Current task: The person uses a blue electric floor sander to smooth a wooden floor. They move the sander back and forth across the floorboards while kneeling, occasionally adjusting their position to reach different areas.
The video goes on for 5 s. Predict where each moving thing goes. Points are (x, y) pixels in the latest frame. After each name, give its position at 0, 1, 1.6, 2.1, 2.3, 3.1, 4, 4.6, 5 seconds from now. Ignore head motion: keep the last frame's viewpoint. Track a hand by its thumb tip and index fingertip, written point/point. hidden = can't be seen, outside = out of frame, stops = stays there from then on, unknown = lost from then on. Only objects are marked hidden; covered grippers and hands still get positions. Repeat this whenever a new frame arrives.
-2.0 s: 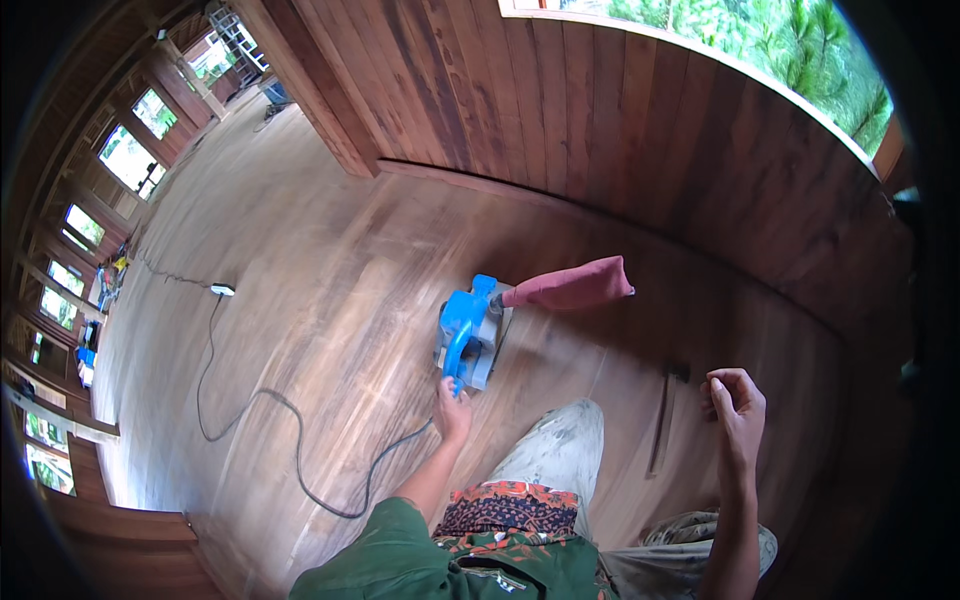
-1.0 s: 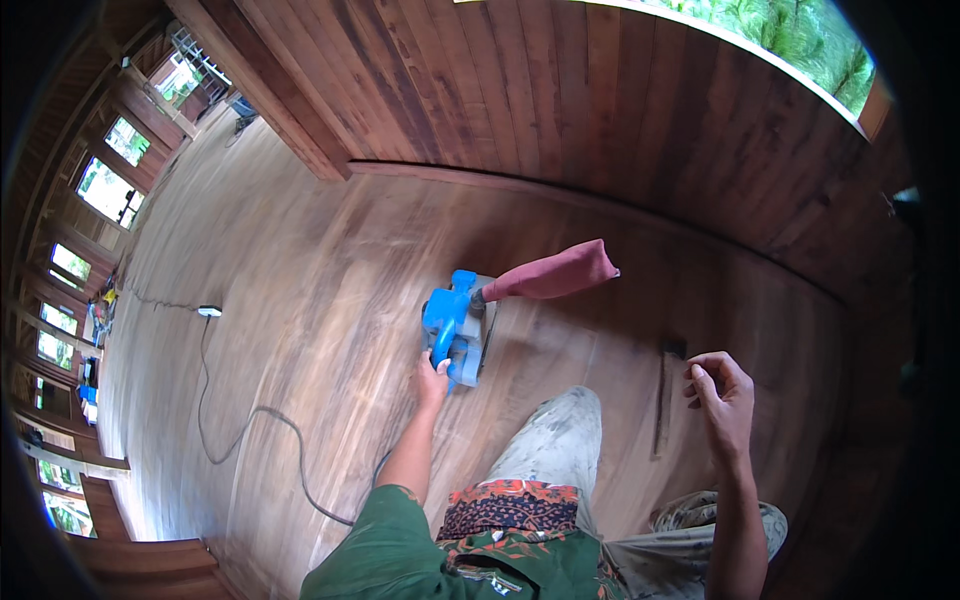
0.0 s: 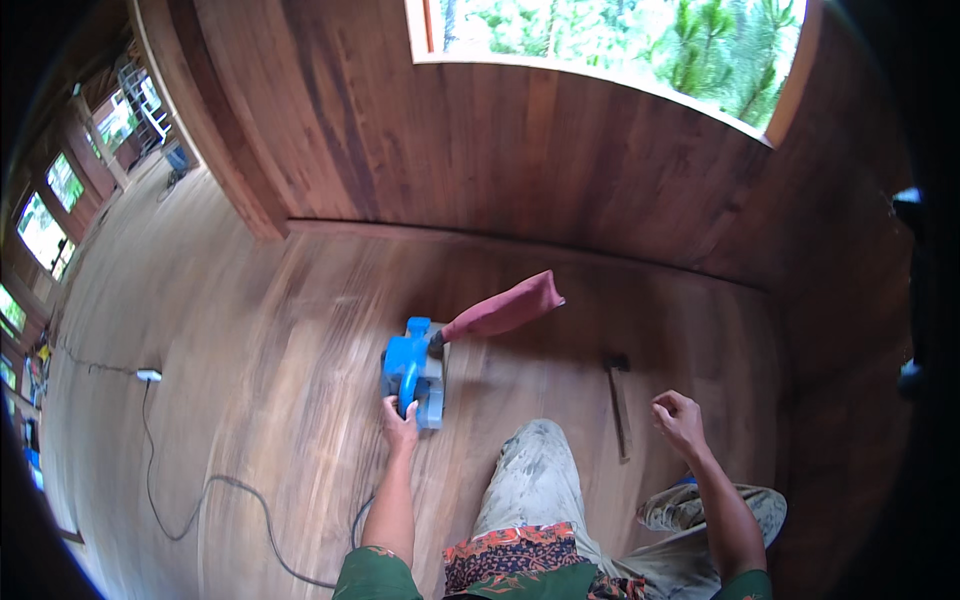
left hand: (416, 400)/(397, 397) (408, 405)/(400, 402) (400, 400)/(397, 402) (428, 413)/(422, 384) (475, 464)/(466, 430) (470, 481)/(470, 449) (464, 493)/(473, 470) (463, 472)/(470, 446) (460, 474)/(465, 448)
right hand: (659, 404)/(657, 405) (539, 447)/(540, 444) stops

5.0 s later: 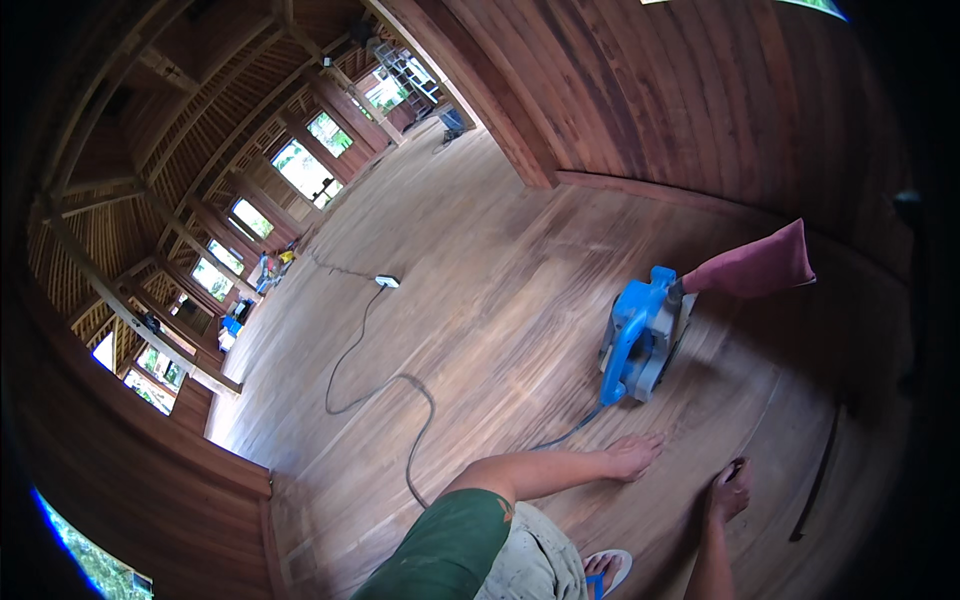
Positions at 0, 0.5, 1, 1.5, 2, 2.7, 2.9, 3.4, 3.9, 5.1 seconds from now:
left hand: (640, 468)/(662, 443) (643, 467)/(656, 449) (642, 468)/(660, 448) (643, 463)/(665, 439) (640, 465)/(665, 436) (627, 472)/(659, 438) (630, 469)/(656, 432) (624, 468)/(653, 432) (618, 460)/(631, 420) (604, 459)/(587, 422)

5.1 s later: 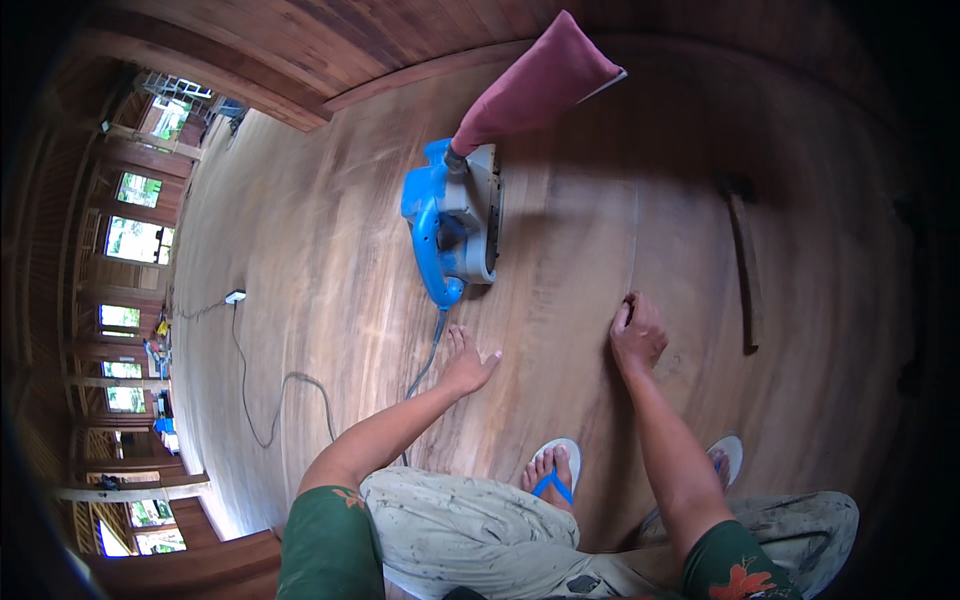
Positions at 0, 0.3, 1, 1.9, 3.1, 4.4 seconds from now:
left hand: (495, 353)/(458, 326) (471, 392)/(441, 370) (437, 469)/(411, 463) (405, 476)/(387, 488) (400, 378)/(373, 379) (433, 365)/(403, 361)
right hand: (629, 307)/(632, 301) (633, 305)/(636, 299) (640, 306)/(642, 300) (643, 302)/(646, 296) (639, 309)/(640, 302) (539, 313)/(544, 274)

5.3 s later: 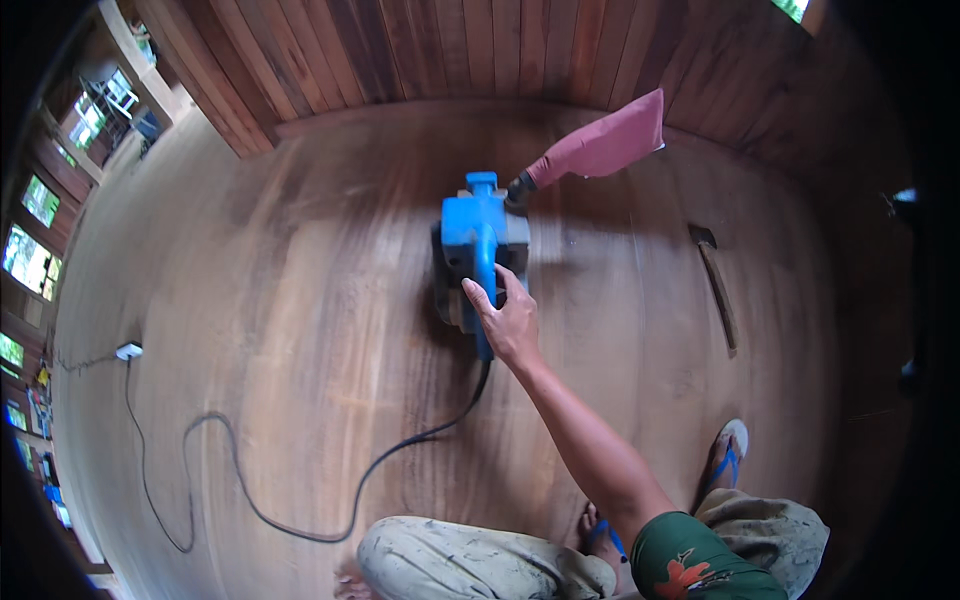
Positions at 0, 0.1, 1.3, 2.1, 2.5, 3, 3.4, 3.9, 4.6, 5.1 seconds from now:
blue electric belt sander with pink dust bag: (480, 252) (479, 253) (542, 290) (528, 148) (541, 166) (541, 277) (531, 275) (528, 139) (537, 253) (526, 218)
right hand: (480, 293)/(497, 280) (465, 279)/(481, 279) (536, 348)/(544, 355) (527, 160)/(533, 166) (536, 186)/(540, 194) (528, 336)/(535, 343) (519, 339)/(524, 340) (523, 149)/(529, 155) (532, 306)/(541, 319) (522, 260)/(530, 268)

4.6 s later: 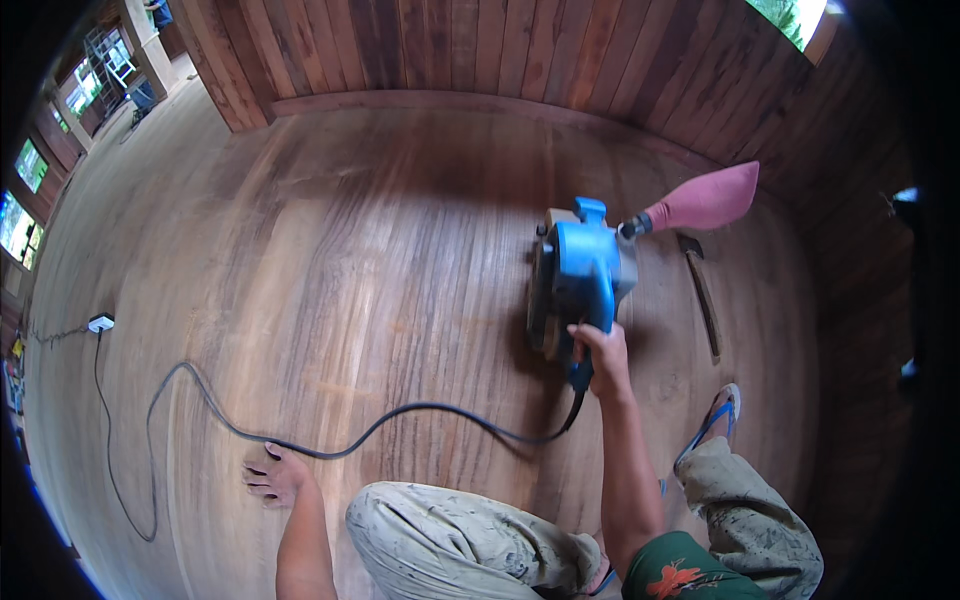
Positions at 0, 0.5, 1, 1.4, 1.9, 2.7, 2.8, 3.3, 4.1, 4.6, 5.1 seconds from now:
blue electric belt sander with pink dust bag: (582, 279) (568, 244) (557, 162) (579, 265) (579, 299) (568, 160) (572, 173) (578, 352) (560, 156) (577, 297) (566, 253)
right hand: (575, 329)/(583, 342) (564, 284)/(570, 292) (556, 174)/(564, 180) (573, 310)/(581, 320) (565, 352)/(578, 364) (565, 165)/(571, 171) (567, 185)/(572, 190) (561, 417)/(573, 420) (558, 164)/(565, 170) (568, 354)/(577, 362) (561, 298)/(571, 310)

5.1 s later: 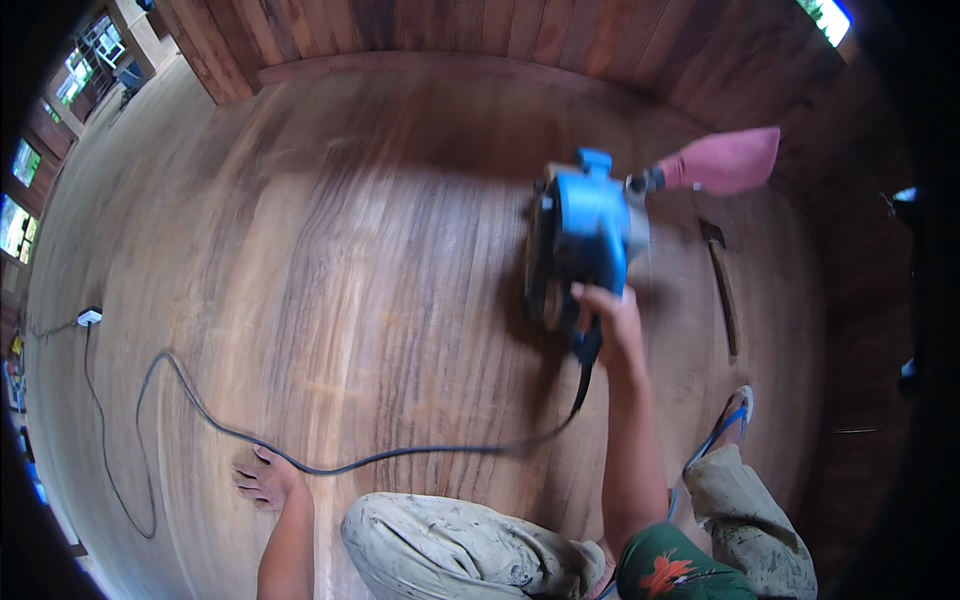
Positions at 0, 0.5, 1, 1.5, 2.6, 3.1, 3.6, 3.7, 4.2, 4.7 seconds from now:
blue electric belt sander with pink dust bag: (586, 240) (574, 131) (593, 323) (568, 196) (560, 359) (511, 136) (499, 162) (494, 201) (470, 333) (473, 114)
left hand: (256, 447)/(235, 467) (255, 458)/(234, 476) (260, 443)/(237, 463) (259, 449)/(236, 469) (248, 440)/(222, 448) (215, 467)/(197, 476) stops
right hand: (578, 291)/(590, 305) (573, 138)/(581, 144) (579, 391)/(593, 396) (566, 231)/(575, 244) (542, 424)/(556, 432) (513, 139)/(517, 145) (498, 184)/(502, 192) (492, 235)/(498, 246) (463, 401)/(477, 409) (467, 120)/(476, 126)

